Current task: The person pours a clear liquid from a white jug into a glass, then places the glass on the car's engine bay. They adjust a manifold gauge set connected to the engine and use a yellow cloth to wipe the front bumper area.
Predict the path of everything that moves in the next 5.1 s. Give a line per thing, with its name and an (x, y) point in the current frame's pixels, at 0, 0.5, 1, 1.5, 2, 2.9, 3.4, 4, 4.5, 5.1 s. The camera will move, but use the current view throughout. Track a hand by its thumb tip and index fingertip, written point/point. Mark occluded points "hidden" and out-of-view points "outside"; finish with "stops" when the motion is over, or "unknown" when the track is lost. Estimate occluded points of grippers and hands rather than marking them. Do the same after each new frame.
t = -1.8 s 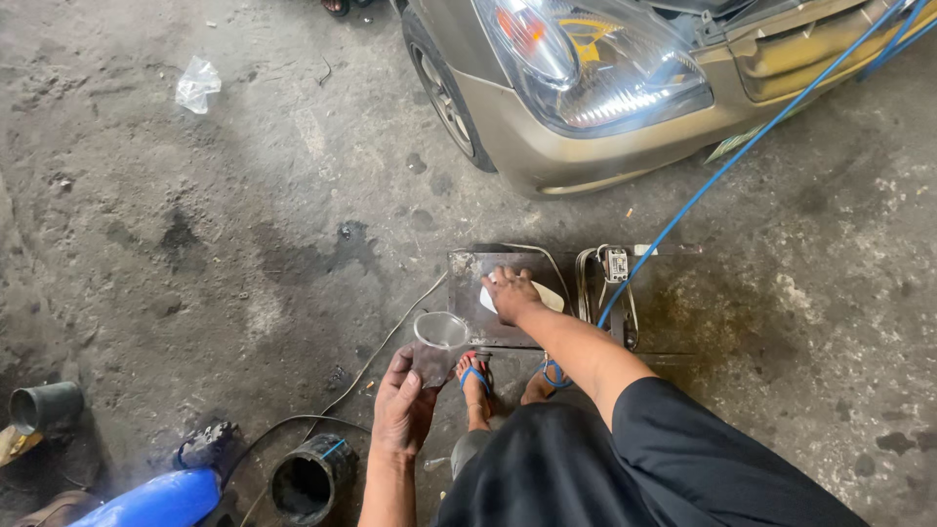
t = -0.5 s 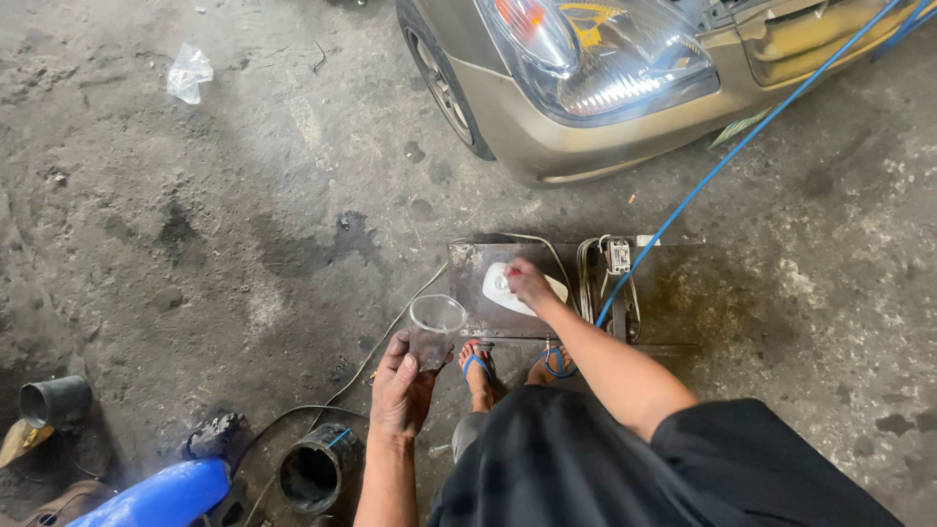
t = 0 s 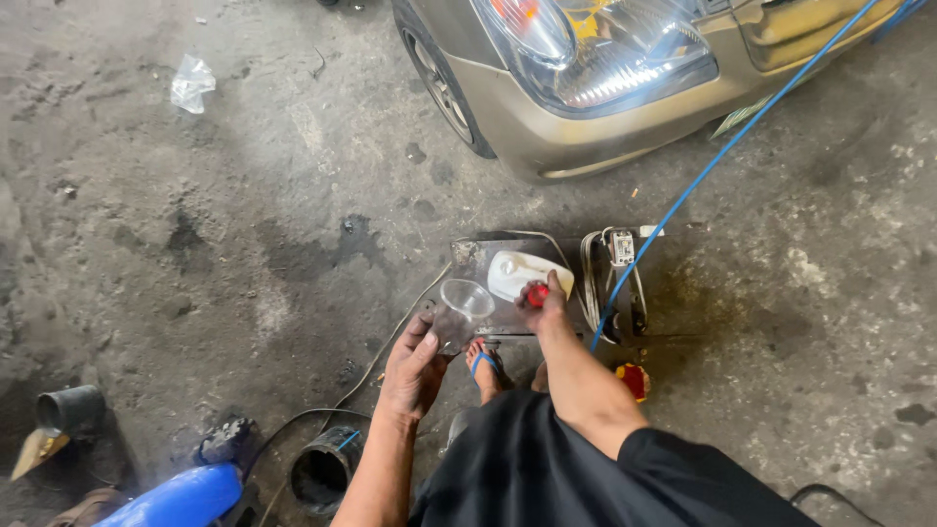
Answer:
clear plastic cup: (460, 312) (490, 302) (712, 285) (898, 295) (908, 294) (910, 299) outside outside (442, 281) (400, 328)
white plastic jug: (529, 277) (684, 258) hidden hidden hidden hidden outside (826, 300) (565, 299) (534, 274)
red jug cap: (536, 294) (664, 290) outside hidden hidden hidden outside (889, 311) (596, 306) hidden
left hand: (433, 337)/(442, 314) (470, 344)/(487, 288) (675, 352)/(699, 245) (831, 364)/(880, 248) (839, 358)/(891, 247) (845, 364)/(903, 250) (905, 350)/outside (876, 300)/(935, 57) (475, 307)/(440, 253) (423, 333)/(396, 302)
right hand: (551, 265)/(535, 278) (645, 238)/(644, 225) outside outside outside outside unknown

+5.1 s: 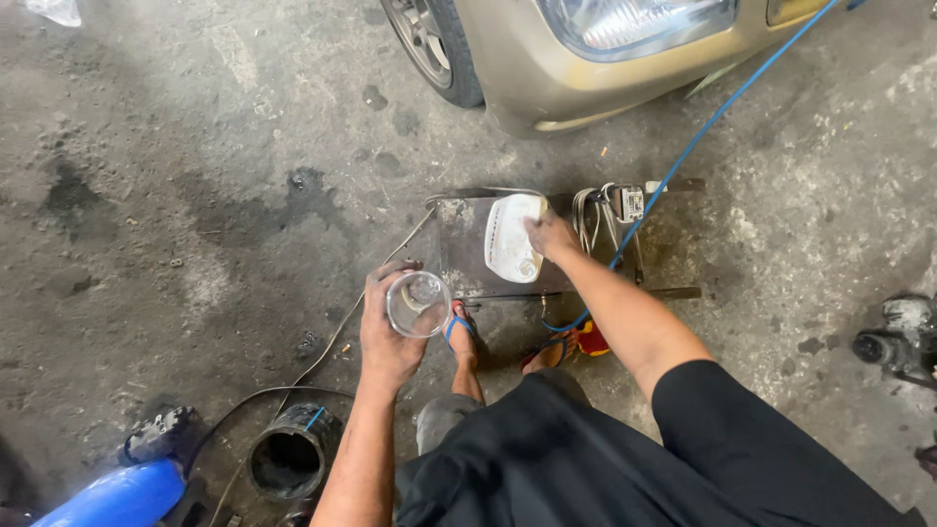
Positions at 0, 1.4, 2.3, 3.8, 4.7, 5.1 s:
clear plastic cup: (419, 303) (443, 299) (452, 305) (749, 369) outside outside
left hand: (443, 307)/(414, 273) (467, 308)/(436, 273) (475, 315)/(447, 278) (697, 378)/(733, 328) outside outside
right hand: (525, 217)/(541, 219) (517, 280)/(524, 257) (512, 276)/(527, 253) (719, 384)/(869, 362) outside outside

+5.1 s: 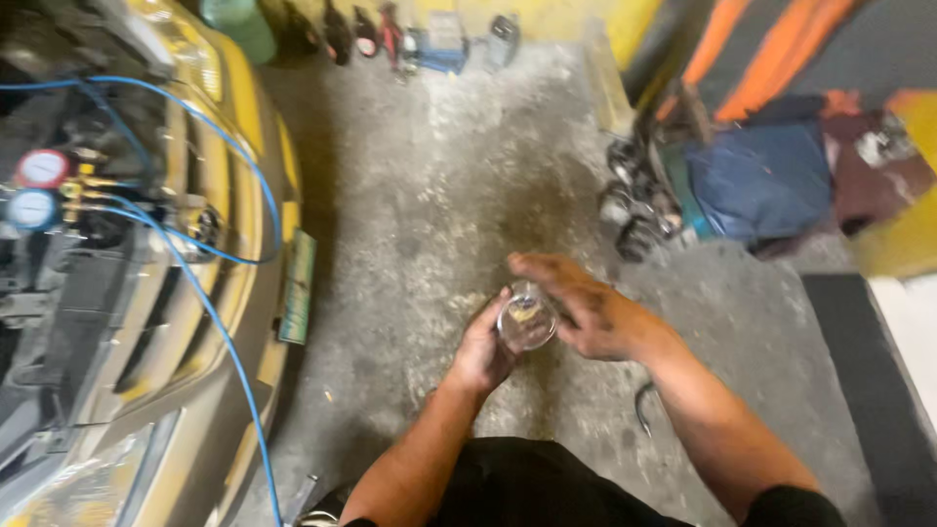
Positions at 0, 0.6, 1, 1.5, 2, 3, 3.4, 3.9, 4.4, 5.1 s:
clear plastic cup: (526, 318) (391, 81) (297, 57) (212, 86) (144, 104) (142, 211) (101, 252) (83, 249) (67, 238) (60, 230)
manifold gauge set with red and blue dials: (51, 190) (51, 190) (51, 190) (51, 190) (51, 190) (103, 174) (144, 189) (140, 187) (143, 186) (154, 183)
left hand: (501, 290)/(527, 285) (366, 89)/(389, 86) (275, 84)/(294, 78) (204, 122)/(219, 115) (161, 172)/(179, 159) (109, 239)/(121, 225) (58, 283)/(78, 268) (40, 279)/(61, 260) (23, 266)/(45, 252) (15, 256)/(40, 245)
right hand: (558, 313)/(516, 260) (407, 93)/(385, 28) (319, 45)/outside (230, 82)/(153, 40) (150, 87)/(53, 42) (95, 138)/(57, 137) (143, 223)/(118, 227) (128, 221)/(123, 223) (147, 206)/(122, 216) (147, 206)/(137, 209)

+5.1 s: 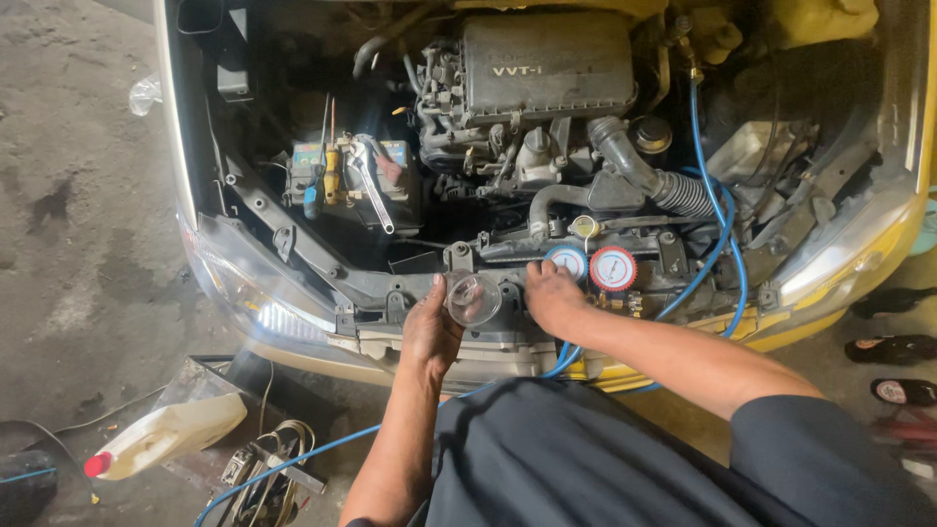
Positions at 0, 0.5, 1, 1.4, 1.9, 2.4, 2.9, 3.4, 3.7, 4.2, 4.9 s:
clear plastic cup: (471, 300) (412, 335) (322, 418) (313, 379) (338, 335) (353, 382) (359, 500) (328, 479) (291, 459) (270, 433) (266, 443)
manifold gauge set with red and blue dials: (591, 275) (593, 279) (583, 274) (581, 267) (588, 277) (591, 264) (504, 264) (506, 282) (507, 279) (504, 279) (499, 285)
left hand: (437, 278)/(460, 278) (380, 314)/(409, 307) (293, 413)/(313, 396) (285, 368)/(307, 354) (310, 313)/(338, 306) (323, 363)/(353, 350) (323, 491)/(346, 466) (292, 472)/(321, 449) (258, 448)/(285, 430) (238, 420)/(274, 402) (235, 426)/(262, 416)
right hand: (541, 306)/(542, 290) (535, 324)/(541, 291) (528, 319)/(534, 287) (573, 280)/(585, 276) (566, 315)/(577, 321) (594, 319)/(604, 314) (535, 293)/(536, 281) (529, 319)/(533, 302) (528, 312)/(529, 306) (527, 314)/(533, 301) (517, 325)/(530, 310)

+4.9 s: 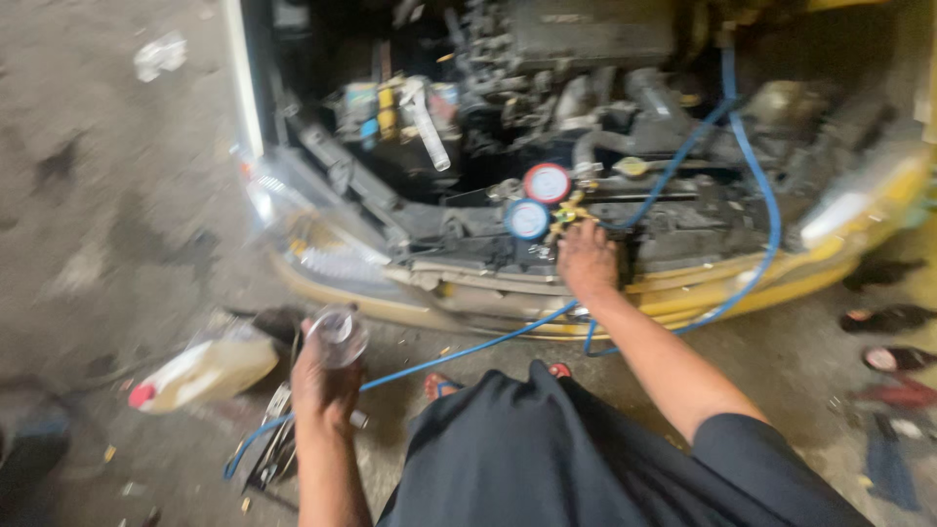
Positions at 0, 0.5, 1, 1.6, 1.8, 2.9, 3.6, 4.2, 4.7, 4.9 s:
clear plastic cup: (337, 337) (353, 346) (353, 372) (399, 383) (400, 373) (365, 390) (372, 402) (407, 369) (454, 371) (464, 384)
blue charging hose: (772, 249) (772, 249) (772, 249) (772, 249) (772, 249) (772, 249) (759, 227) (769, 255) (788, 279) (797, 264)
left hand: (308, 318)/(333, 311) (325, 337)/(342, 327) (322, 363)/(340, 349) (373, 377)/(384, 363) (370, 364)/(383, 355) (333, 384)/(350, 374) (340, 398)/(358, 385) (371, 357)/(392, 348) (418, 355)/(442, 346) (420, 379)/(440, 364)
right hand: (563, 245)/(576, 231) (559, 246)/(571, 235) (557, 243)/(566, 227) (558, 249)/(565, 234) (560, 244)/(567, 232) (565, 233)/(572, 217) (608, 245)/(618, 250) (630, 352)/(637, 356) (524, 429)/(518, 403) (536, 430)/(528, 408)

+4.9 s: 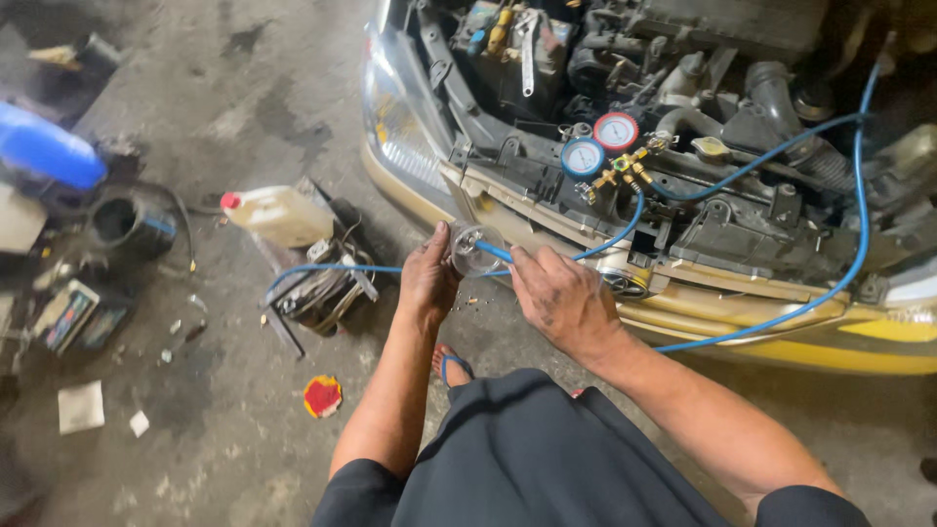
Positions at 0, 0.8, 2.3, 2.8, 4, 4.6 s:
clear plastic cup: (474, 250) (444, 285) (434, 265) (433, 264) (411, 273) hidden
blue charging hose: (855, 266) (893, 353) (734, 347) (742, 346) (749, 307) (836, 269)
left hand: (439, 225)/(462, 227) (396, 273)/(423, 262) (387, 247)/(423, 229) (390, 249)/(425, 231) (376, 271)/(398, 258) (377, 372)/(389, 375)
right hand: (513, 276)/(514, 252) (492, 323)/(484, 293) (427, 314)/(423, 282) (431, 317)/(425, 287) (450, 316)/(450, 296) (639, 301)/(645, 292)

